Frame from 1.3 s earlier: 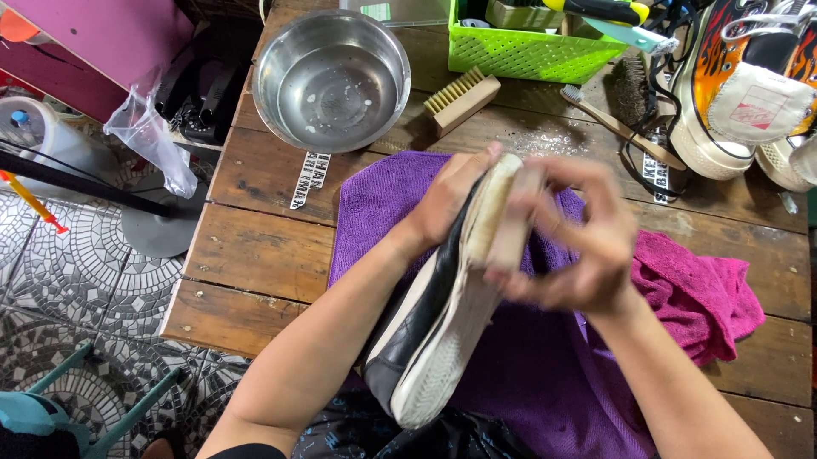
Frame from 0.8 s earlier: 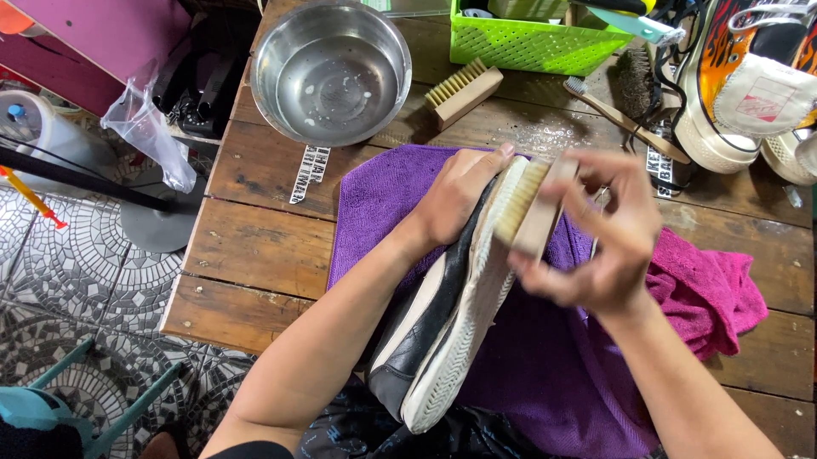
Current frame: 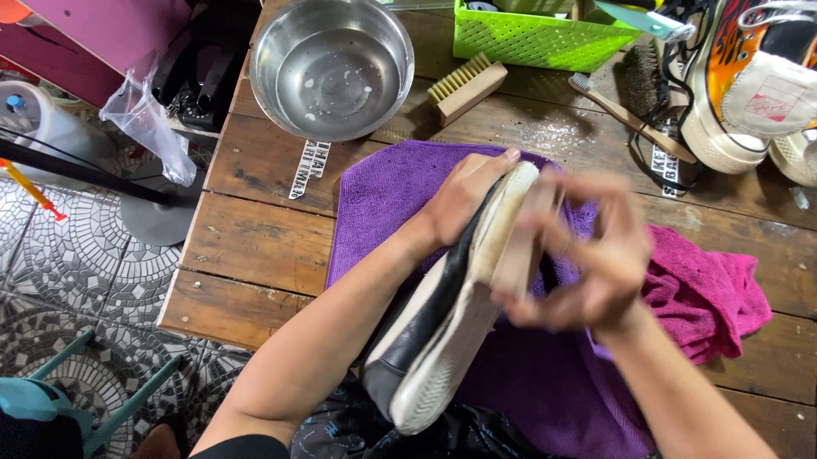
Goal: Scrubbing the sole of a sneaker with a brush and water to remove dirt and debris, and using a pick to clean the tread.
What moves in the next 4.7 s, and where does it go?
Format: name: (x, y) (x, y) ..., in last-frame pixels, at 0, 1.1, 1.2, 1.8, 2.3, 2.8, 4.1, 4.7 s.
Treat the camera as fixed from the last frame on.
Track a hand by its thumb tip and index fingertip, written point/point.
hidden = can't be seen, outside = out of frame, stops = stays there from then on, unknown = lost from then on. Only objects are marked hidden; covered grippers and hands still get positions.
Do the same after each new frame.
black and white sneaker: (449, 303) (454, 301) (449, 299) (449, 279) (441, 269) (444, 259) (443, 262) (437, 252)
wooden scrub brush with pale bristles: (518, 240) (541, 219) (505, 270) (530, 234) (483, 296) (505, 281) (677, 166) (689, 146)
purple towel: (526, 344) (526, 344) (526, 344) (526, 344) (526, 344) (526, 344) (528, 311) (528, 298)
left hand: (518, 177)/(523, 189) (521, 150)/(492, 194) (516, 149)/(492, 194) (499, 128)/(486, 186) (472, 113)/(474, 152) (465, 105)/(466, 148) (478, 87)/(495, 112) (449, 90)/(447, 116)
right hand: (501, 274)/(532, 205) (517, 278)/(547, 206) (498, 312)/(522, 238) (530, 247)/(551, 207) (493, 359)/(500, 268) (501, 327)/(522, 249) (574, 195)/(572, 186) (610, 137)/(606, 137)

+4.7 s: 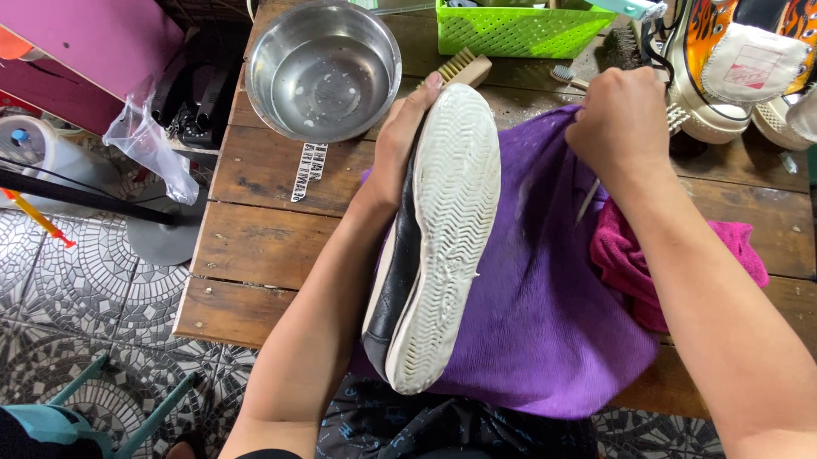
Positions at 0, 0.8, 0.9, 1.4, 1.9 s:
black and white sneaker: (437, 240) (421, 227) (419, 233) (440, 239) (452, 251)
wooden scrub brush with pale bristles: (673, 121) (648, 132) stops
pink cloth: (677, 268) (677, 268) (677, 268) (677, 268) (661, 258)
left hand: (435, 83)/(436, 109) (409, 66)/(413, 90) (400, 85)/(409, 68) (450, 69)/(470, 101) (479, 106)/(464, 150)
right hand: (597, 119)/(593, 120) (495, 142)/(487, 140) (494, 123)/(494, 122) (525, 151)/(510, 123) (688, 204)/(697, 199)

